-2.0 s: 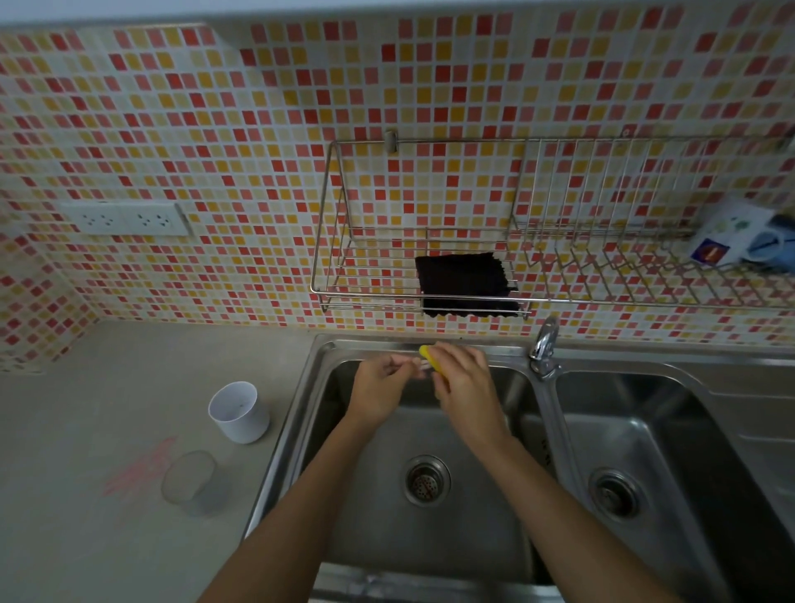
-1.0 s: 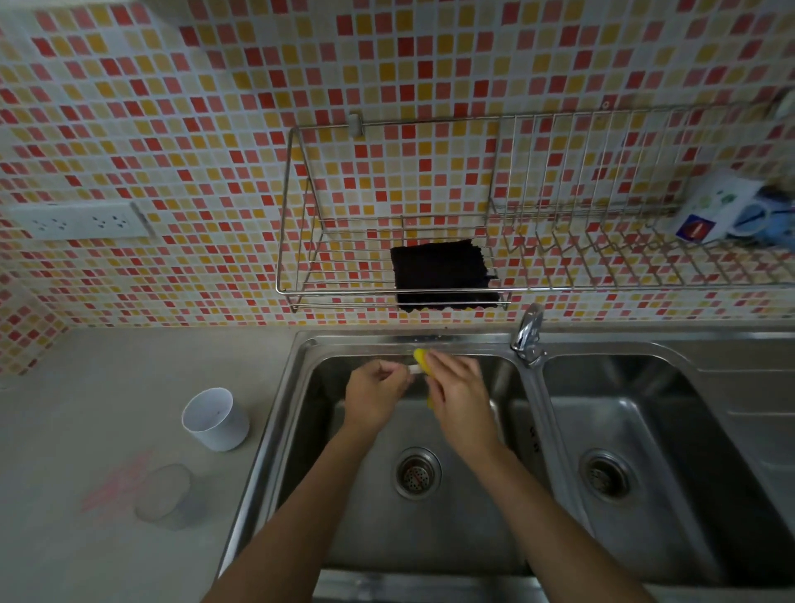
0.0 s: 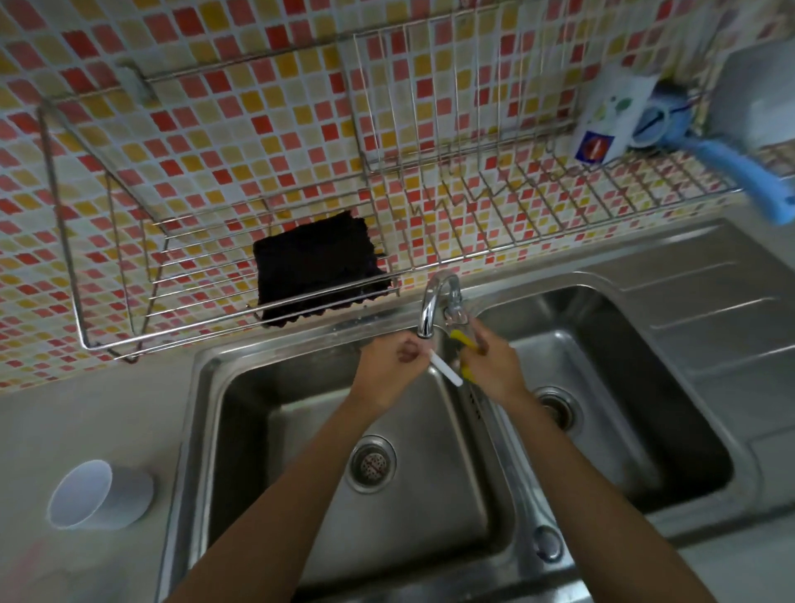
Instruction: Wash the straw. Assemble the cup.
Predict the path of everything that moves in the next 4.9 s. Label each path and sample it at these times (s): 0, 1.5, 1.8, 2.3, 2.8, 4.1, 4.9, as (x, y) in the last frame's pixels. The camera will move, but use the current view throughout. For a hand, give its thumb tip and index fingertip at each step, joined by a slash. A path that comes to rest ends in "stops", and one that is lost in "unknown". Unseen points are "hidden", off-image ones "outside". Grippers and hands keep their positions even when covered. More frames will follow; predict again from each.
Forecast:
short white straw: (442, 366) (355, 402) (357, 401) (302, 414) (286, 475) outside (62, 512)
yellow sponge: (463, 348) (444, 397) (456, 351) (454, 364) (435, 379) (183, 277) (218, 288)
left hand: (428, 352)/(429, 349) (339, 394)/(340, 381) (340, 393)/(341, 381) (304, 416)/(300, 410) (274, 478)/(273, 473) (1, 514)/(3, 506) (47, 507)/(50, 501)
right hand: (464, 350)/(467, 315) (424, 364)/(420, 372) (439, 330)/(433, 329) (443, 364)/(438, 370) (422, 395)/(423, 401) (122, 276)/(145, 272) (65, 556)/(90, 478)

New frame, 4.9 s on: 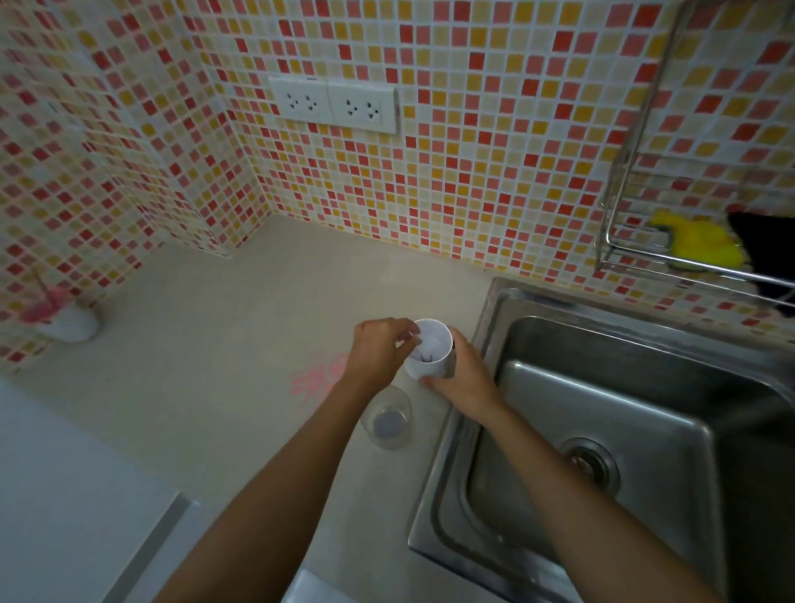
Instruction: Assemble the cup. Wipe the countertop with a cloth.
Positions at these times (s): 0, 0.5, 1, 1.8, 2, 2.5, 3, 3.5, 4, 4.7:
short white straw: (422, 348) (425, 347) (419, 378) hidden hidden hidden hidden hidden hidden hidden
white cup top: (430, 349) (429, 345) (442, 384) (390, 394) (392, 395) (394, 396) (393, 397) (407, 412) stops
black cloth: (768, 255) (768, 255) (768, 255) (768, 255) (768, 255) (768, 255) (768, 255) (768, 255) (768, 255) (789, 264)
left hand: (418, 339)/(416, 334) (414, 327)/(420, 326) (396, 445)/(372, 392) (412, 433)/(384, 383) (420, 431)/(388, 375) (420, 429)/(388, 380) (420, 433)/(389, 381) (364, 374)/(340, 331) (587, 335)/(565, 266) (754, 277)/(708, 191)
right hand: (415, 382)/(437, 334) (402, 369)/(434, 326) (444, 418)/(440, 356) (368, 407)/(369, 350) (390, 366)/(378, 335) (389, 379)/(394, 361) (388, 377)/(393, 359) (436, 386)/(461, 342) (631, 363)/(699, 308) (747, 249)/outside

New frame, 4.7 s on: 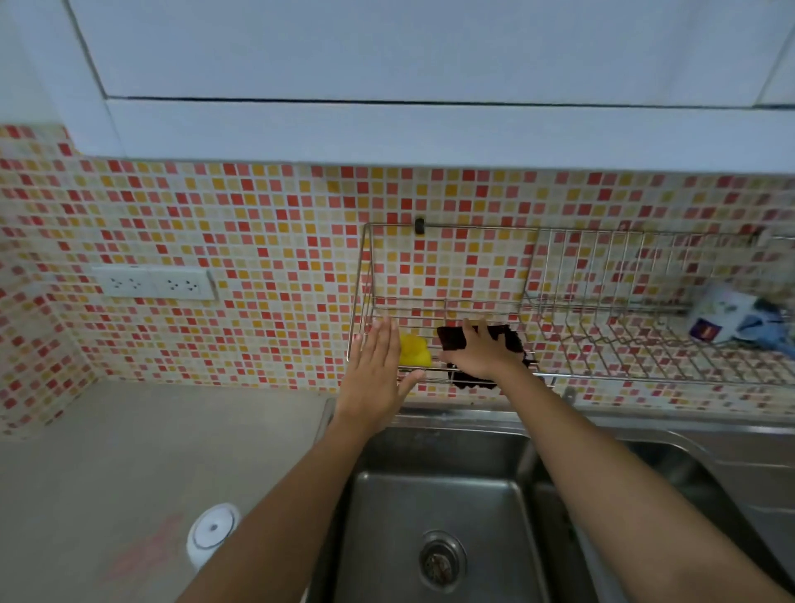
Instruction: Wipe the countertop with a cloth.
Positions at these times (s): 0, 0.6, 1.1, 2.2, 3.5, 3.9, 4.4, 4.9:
white cup top: (214, 536) (214, 536) (214, 536) (132, 503) (3, 468) (16, 460) (31, 475) (34, 460)
clear cup base: hidden hidden hidden hidden (41, 502) (49, 497) (66, 506) (69, 491)
black cloth: (482, 352) (475, 332) (410, 397) outside (228, 546) (131, 588) (307, 446) (194, 512)
left hand: (422, 369)/(392, 322) (425, 368)/(394, 324) (275, 493)/(229, 442) (168, 529)/(130, 484) (44, 487)/outside (50, 480)/(8, 450) (64, 497)/(27, 461) (65, 480)/(25, 443)
right hand: (435, 350)/(465, 318) (484, 325)/(475, 325) (384, 405)/(380, 389) outside (130, 540)/(158, 502) (37, 593)/(75, 544) (228, 442)/(261, 423) (110, 510)/(138, 476)

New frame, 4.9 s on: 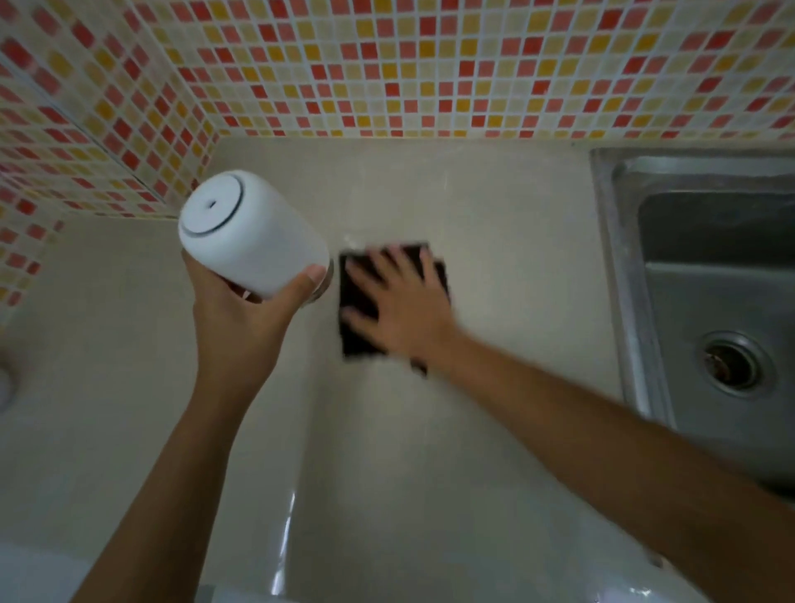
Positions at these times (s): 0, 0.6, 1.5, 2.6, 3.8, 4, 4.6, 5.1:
white cup top: (252, 236) (304, 242) (296, 229) (438, 299) (440, 305) stops
clear cup base: (320, 286) (362, 288) (353, 278) hidden hidden hidden hidden hidden
black cloth: (394, 305) (489, 480) (465, 296) (557, 371) outside outside outside outside
left hand: (313, 269)/(217, 207) (360, 275)/(275, 223) (350, 259)/(266, 219) (476, 341)/(403, 274) (742, 341)/(743, 318) outside unknown
right hand: (349, 308)/(356, 264) (449, 515)/(437, 437) (420, 296)/(443, 250) (513, 364)/(535, 314) outside outside unknown

